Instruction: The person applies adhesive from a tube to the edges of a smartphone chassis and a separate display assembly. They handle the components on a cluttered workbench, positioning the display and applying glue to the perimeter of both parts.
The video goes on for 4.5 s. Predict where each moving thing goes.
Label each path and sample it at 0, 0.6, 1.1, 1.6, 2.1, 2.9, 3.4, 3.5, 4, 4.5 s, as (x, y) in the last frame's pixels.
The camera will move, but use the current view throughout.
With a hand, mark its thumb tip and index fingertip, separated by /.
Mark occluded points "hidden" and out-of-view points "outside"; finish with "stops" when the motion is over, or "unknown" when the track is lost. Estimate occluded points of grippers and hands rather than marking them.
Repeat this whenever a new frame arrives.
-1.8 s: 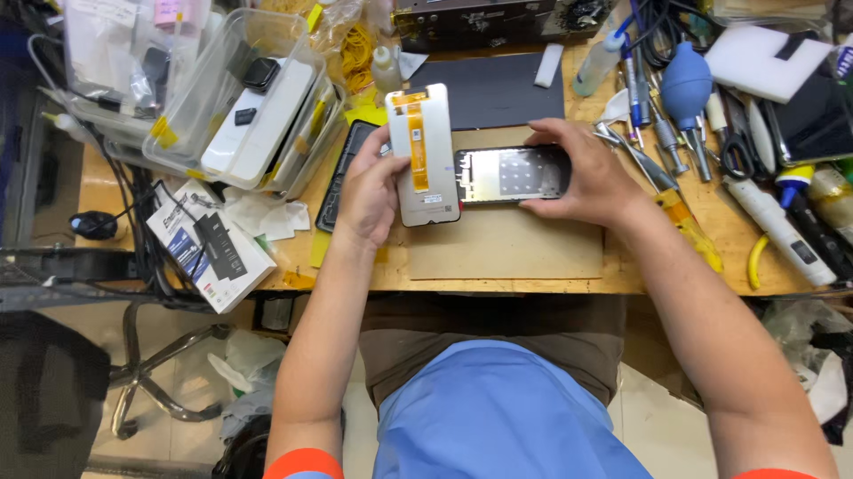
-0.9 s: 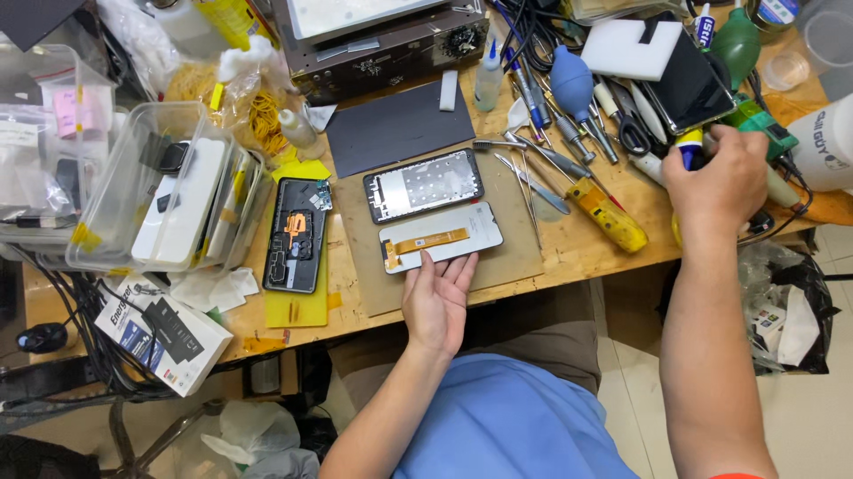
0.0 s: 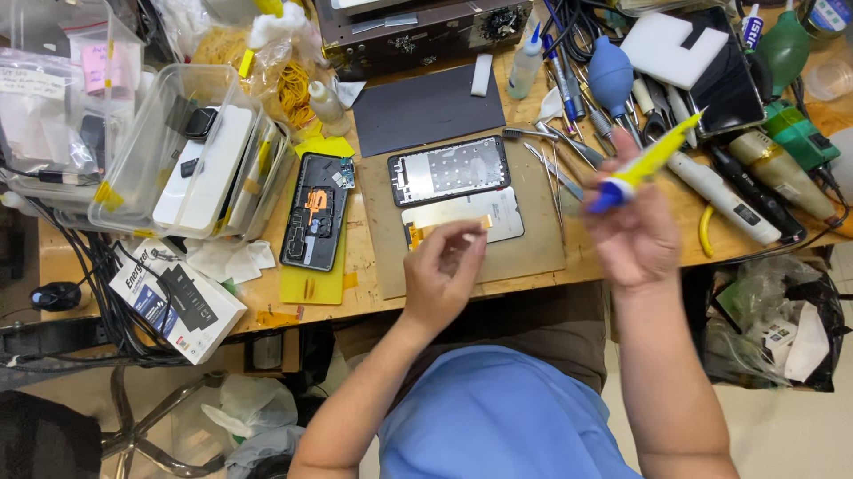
yellow and purple T7000 glue tube: (646, 162) (499, 144) (534, 136) (639, 158) (594, 185) (649, 135) (636, 161) (620, 163) (588, 166) (589, 171)
small blue glue cap: (596, 206) (437, 161) (405, 138) (551, 124) (552, 139) (555, 160) (551, 145) stops
yellow-handled tool: (639, 216) (639, 216) (639, 216) (639, 216) (639, 216) (686, 216) (668, 206) stops
thin metal tweezers: (552, 180) (552, 180) (552, 180) (552, 180) (552, 180) (572, 139) (557, 138) stops
left hand: (479, 243)/(479, 227) (436, 165)/(436, 152) (392, 123)/(408, 155) (546, 126)/(552, 117) (525, 141)/(528, 137) (556, 147)/(553, 153) (455, 136)/(453, 122) (428, 172)/(421, 137) (412, 215)/(368, 149) (445, 230)/(419, 201)
right hand: (641, 183)/(620, 140) (520, 129)/(503, 149) (557, 121)/(537, 140) (676, 144)/(638, 155) (628, 179)/(596, 171) (692, 130)/(646, 121) (674, 157)/(632, 147) (649, 159)/(612, 150) (588, 166)/(580, 147) (593, 169)/(582, 156)

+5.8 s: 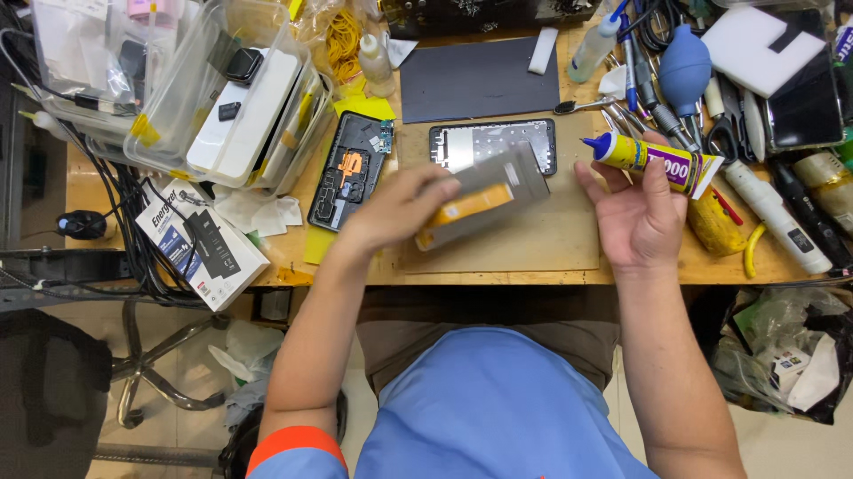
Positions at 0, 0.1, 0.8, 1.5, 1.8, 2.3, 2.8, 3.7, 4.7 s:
white-backed display panel with orange flex cable: (482, 197) (427, 140) (460, 201) (484, 119) stops
black phone chassis with metal midplate: (492, 145) (492, 145) (521, 192) (508, 191) (508, 191) (511, 191) (510, 188) (506, 187) (514, 186)
yellow and purple T7000 glue tube: (656, 161) (654, 153) (659, 181) (539, 212) (504, 190) (535, 182) (542, 177) (599, 181) (631, 174)
left hand: (454, 182)/(458, 188) (400, 149)/(409, 160) (426, 204)/(429, 217) (428, 110)/(437, 92) (472, 243)/(432, 193) (450, 181)/(446, 183) (444, 182)/(445, 184) (433, 183)/(409, 213) (492, 229)/(476, 202)
right hand: (653, 163)/(645, 136) (648, 153)/(639, 126) (652, 180)/(643, 157) (526, 212)/(538, 194) (498, 198)/(513, 174) (534, 188)/(542, 168) (536, 187)/(543, 167) (611, 191)/(610, 176) (669, 190)/(639, 173)

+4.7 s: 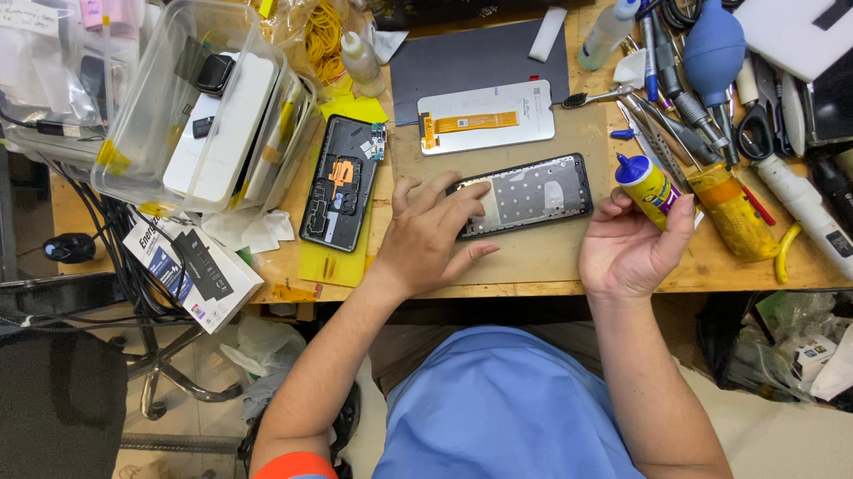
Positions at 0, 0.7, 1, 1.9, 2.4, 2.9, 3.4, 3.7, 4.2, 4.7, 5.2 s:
black phone chassis with metal midplate: (520, 196) (521, 194) (520, 193) (518, 211) (550, 207) (520, 200) (517, 214) (522, 218) (516, 204) (513, 194) (513, 191)
left hand: (496, 245)/(479, 214) (499, 247)/(515, 202) (502, 249)/(519, 214) (478, 242)/(440, 223) (439, 185)/(453, 139) (488, 201)/(467, 177) (475, 202)/(483, 197) (478, 207)/(486, 201) (483, 207)/(479, 200) (495, 197)/(488, 189) (492, 196)/(487, 189)
right hand: (697, 197)/(661, 174) (693, 199)/(661, 177) (692, 194)/(661, 178) (587, 213)/(639, 165) (569, 227)/(575, 211) (543, 199)/(551, 182) (542, 206)/(541, 203) (545, 209)/(548, 203) (535, 207)/(554, 163) (529, 189)/(529, 188) (530, 189)/(531, 188)

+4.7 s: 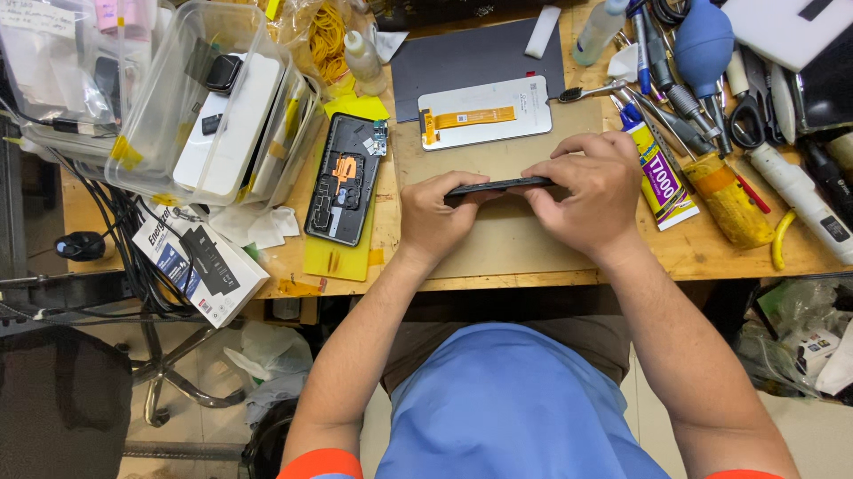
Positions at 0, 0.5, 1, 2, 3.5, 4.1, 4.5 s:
black phone chassis with metal midplate: (513, 185) (513, 183) (516, 179) (515, 144) (507, 188) (509, 203) (510, 200)
left hand: (496, 187)/(489, 179) (492, 187)/(488, 180) (492, 185)/(486, 177) (520, 166)/(492, 95) (494, 194)/(463, 188) (496, 216)/(498, 192) (497, 212)/(495, 186)
right hand: (529, 180)/(529, 178) (529, 180)/(530, 178) (522, 181)/(533, 144) (502, 182)/(522, 134) (547, 192)/(527, 181) (521, 214)/(521, 185) (521, 208)/(520, 179)

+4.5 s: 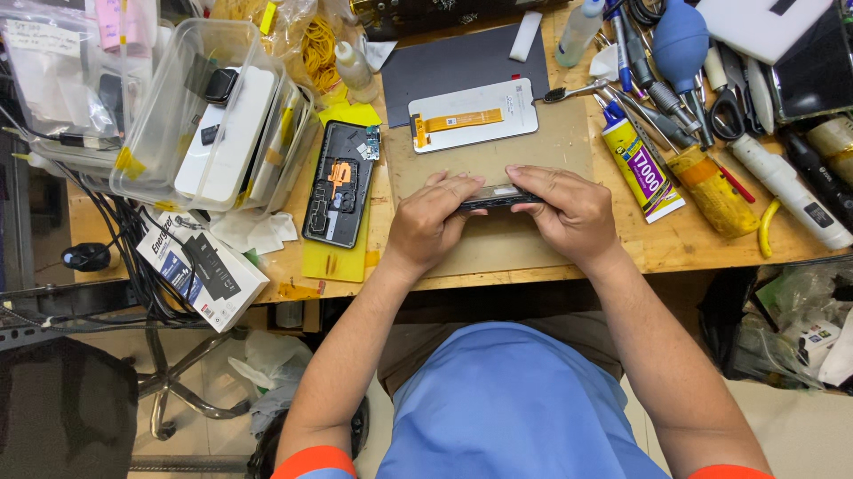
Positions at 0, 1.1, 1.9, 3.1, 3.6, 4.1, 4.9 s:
black phone chassis with metal midplate: (498, 198) (489, 151) (491, 142) (470, 86) (471, 79) (514, 151) (498, 175)
left hand: (487, 211)/(485, 186) (463, 175)/(474, 169) (517, 234)/(442, 69) (506, 198)/(413, 4) (509, 187)/outside (472, 164)/(478, 153) (480, 174)/(476, 168)
right hand: (509, 205)/(507, 177) (503, 177)/(495, 171) (486, 189)/(473, 166) (466, 145)/(456, 121) (467, 143)/(461, 113) (494, 205)/(483, 204) (496, 174)/(511, 168)

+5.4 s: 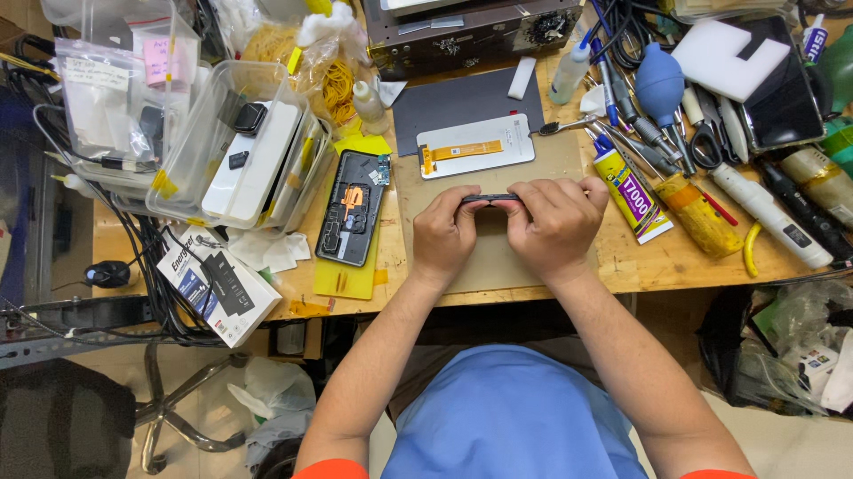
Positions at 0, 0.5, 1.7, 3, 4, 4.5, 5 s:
black phone chassis with metal midplate: (500, 200) (498, 200) (507, 152) (476, 108) (504, 185) (504, 146) (508, 139)
left hand: (483, 199)/(477, 196) (483, 199)/(475, 197) (538, 227)/(501, 158) (507, 172)/(465, 113) (493, 181)/(489, 122) (499, 144)/(532, 68) (502, 140)/(539, 65)
right hand: (497, 196)/(510, 192) (497, 195)/(510, 193) (511, 156)/(501, 176) (487, 137)/(467, 139) (538, 173)/(514, 147) (505, 211)/(521, 143) (504, 205)/(521, 138)

